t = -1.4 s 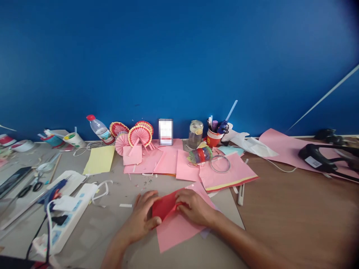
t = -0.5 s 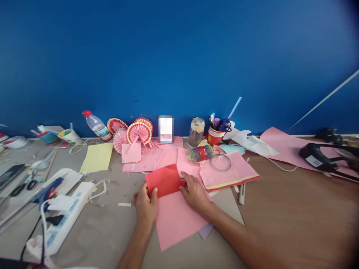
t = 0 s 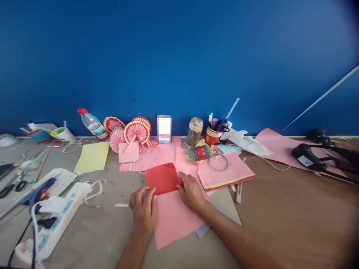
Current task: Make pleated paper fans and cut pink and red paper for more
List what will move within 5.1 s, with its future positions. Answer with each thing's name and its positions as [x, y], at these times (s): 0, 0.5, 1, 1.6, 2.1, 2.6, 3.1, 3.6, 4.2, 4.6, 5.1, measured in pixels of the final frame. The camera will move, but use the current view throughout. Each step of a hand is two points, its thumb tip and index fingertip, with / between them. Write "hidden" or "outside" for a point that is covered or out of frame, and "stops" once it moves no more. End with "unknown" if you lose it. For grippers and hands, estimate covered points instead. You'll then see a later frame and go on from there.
red paper sheet: [162, 179] [162, 178] [162, 178] [162, 177] [162, 177] [163, 179] [165, 177] [165, 175] [167, 174] [168, 175] [170, 175]
pink paper sheet: [177, 214] [177, 214] [177, 213] [176, 214] [176, 215] [177, 214] [177, 211] [184, 209] [184, 209] [183, 212] [185, 213]
silver utility knife: [239, 192] [239, 192] [239, 192] [239, 192] [239, 192] [239, 192] [239, 192] [238, 190] [238, 188] [287, 206] [207, 191]
left hand: [153, 196]/[154, 189] [158, 198]/[164, 194] [159, 198]/[164, 193] [159, 200]/[164, 194] [160, 200]/[165, 194] [155, 199]/[157, 200] [146, 199]/[148, 203] [169, 199]/[168, 184] [171, 199]/[170, 185] [172, 204]/[170, 186] [173, 204]/[172, 186]
right hand: [181, 185]/[178, 174] [180, 183]/[176, 177] [181, 182]/[177, 176] [178, 190]/[171, 191] [180, 195]/[175, 196] [185, 193]/[182, 196] [190, 190]/[186, 194] [219, 177]/[209, 174] [239, 190]/[241, 183] [295, 220]/[287, 212] [216, 195]/[215, 204]

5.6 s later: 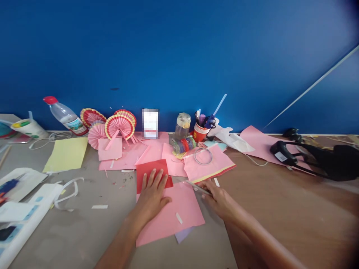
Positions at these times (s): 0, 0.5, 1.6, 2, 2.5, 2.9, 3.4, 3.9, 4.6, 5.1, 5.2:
silver utility knife: [200, 189] [190, 185] [188, 187] [186, 186] [186, 187] [186, 187] [183, 186] [185, 187] [187, 187] [184, 189] [180, 190]
left hand: [167, 195]/[167, 176] [172, 201]/[165, 176] [173, 204]/[166, 177] [173, 205]/[166, 177] [174, 205]/[167, 178] [175, 205]/[168, 178] stops
right hand: [205, 194]/[200, 191] [206, 191]/[198, 187] [201, 189]/[193, 187] [198, 187]/[190, 186] [195, 187]/[188, 186] [194, 187]/[187, 186] [192, 188]/[186, 187] [193, 188]/[186, 187] [196, 189]/[189, 188] [193, 191]/[187, 190] [191, 191]/[185, 190]

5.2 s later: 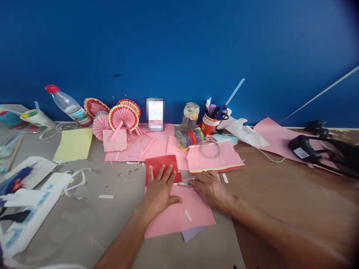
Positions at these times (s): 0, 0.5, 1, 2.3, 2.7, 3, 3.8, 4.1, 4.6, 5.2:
red paper sheet: [162, 164] [163, 166] [163, 168] [163, 172] [163, 173] [163, 173] [166, 173] [166, 174] stops
pink paper sheet: [179, 208] [179, 210] [178, 213] [176, 216] [174, 216] [175, 218] [176, 225] stops
silver utility knife: [186, 184] [185, 186] [180, 186] [177, 187] [175, 188] [175, 188] [180, 189] [178, 189] [181, 190] [175, 193]
right hand: [198, 186]/[191, 184] [192, 185]/[187, 184] [190, 186]/[185, 186] [185, 187]/[179, 187] [184, 188]/[178, 188] [183, 189]/[178, 188] [190, 189]/[184, 188] [187, 190]/[181, 189] [187, 191]/[180, 189] [182, 192]/[177, 192]

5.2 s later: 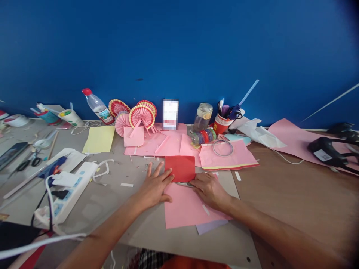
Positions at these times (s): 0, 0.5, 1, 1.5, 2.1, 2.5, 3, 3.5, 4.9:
red paper sheet: [180, 169] [180, 170] [182, 170] [185, 173] [185, 173] [188, 174] [169, 152] [185, 187] [209, 148]
pink paper sheet: [195, 203] [192, 201] [192, 202] [193, 203] [194, 204] [196, 200] [196, 200] [196, 200] [201, 193]
silver utility knife: [188, 185] [185, 186] [183, 187] [188, 189] [190, 169] [199, 161] [219, 152] [202, 162] [239, 146]
left hand: [173, 200]/[175, 176] [169, 200]/[169, 180] [169, 200]/[170, 179] [167, 196]/[167, 172] [162, 186]/[164, 179] [170, 169]/[166, 157] [150, 157]/[152, 156] [164, 199]/[176, 199] [178, 177]/[179, 172]
right hand: [195, 185]/[189, 185] [193, 185]/[186, 185] [190, 187]/[185, 187] [202, 191]/[195, 187] [204, 177]/[197, 171] [206, 169]/[202, 170] [212, 159]/[210, 156] [195, 176]/[192, 166] [222, 154]/[224, 145]

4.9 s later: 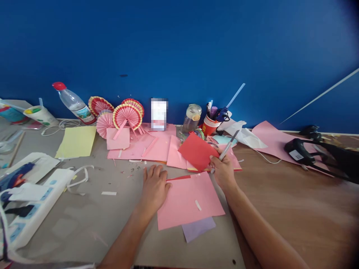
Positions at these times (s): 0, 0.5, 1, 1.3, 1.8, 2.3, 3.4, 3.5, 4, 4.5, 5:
red paper sheet: [198, 152] [198, 151] [197, 150] [198, 149] [197, 150] [201, 147] [179, 179] [180, 179] [179, 180] [182, 196] [182, 196]
pink paper sheet: [189, 200] [189, 199] [184, 198] [182, 199] [182, 198] [182, 196] [182, 205] stops
silver utility knife: [227, 149] [226, 149] [225, 149] [226, 149] [225, 149] [230, 149] [202, 159] [202, 159] [202, 161] [191, 170] [192, 157]
left hand: [166, 182]/[167, 177] [166, 181]/[169, 181] [160, 180]/[166, 182] [158, 179]/[166, 181] [158, 179]/[166, 180] [160, 177]/[168, 177] [161, 172]/[162, 164] [161, 172]/[161, 161] [160, 171]/[161, 165] [156, 168]/[157, 167] [161, 171]/[164, 170]

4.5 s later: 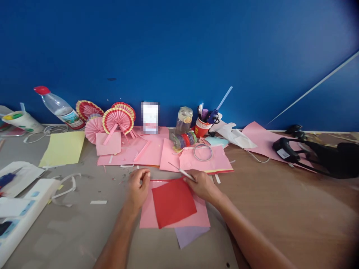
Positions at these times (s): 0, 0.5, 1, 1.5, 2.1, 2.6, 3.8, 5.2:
red paper sheet: [173, 203] [173, 203] [178, 201] [180, 201] [185, 206] [194, 190] [203, 205] [202, 204]
pink paper sheet: [191, 217] [191, 217] [196, 216] [197, 217] [195, 223] [184, 209] [170, 206] [170, 206]
silver utility knife: [184, 173] [185, 160] [189, 166] [193, 176] [179, 186] [203, 169] [205, 179] [211, 178]
left hand: [148, 174]/[149, 172] [154, 176]/[156, 175] [173, 195]/[171, 178] [176, 204]/[181, 193] [178, 207]/[183, 193] [177, 205]/[181, 192] [177, 208]/[179, 201] [173, 203]/[178, 200]
right hand: [187, 178]/[181, 173] [196, 172]/[187, 164] [198, 173]/[189, 169] [205, 187]/[199, 182] [195, 188]/[183, 179] [211, 176]/[208, 177] [208, 187]/[211, 189] [207, 185]/[209, 187]

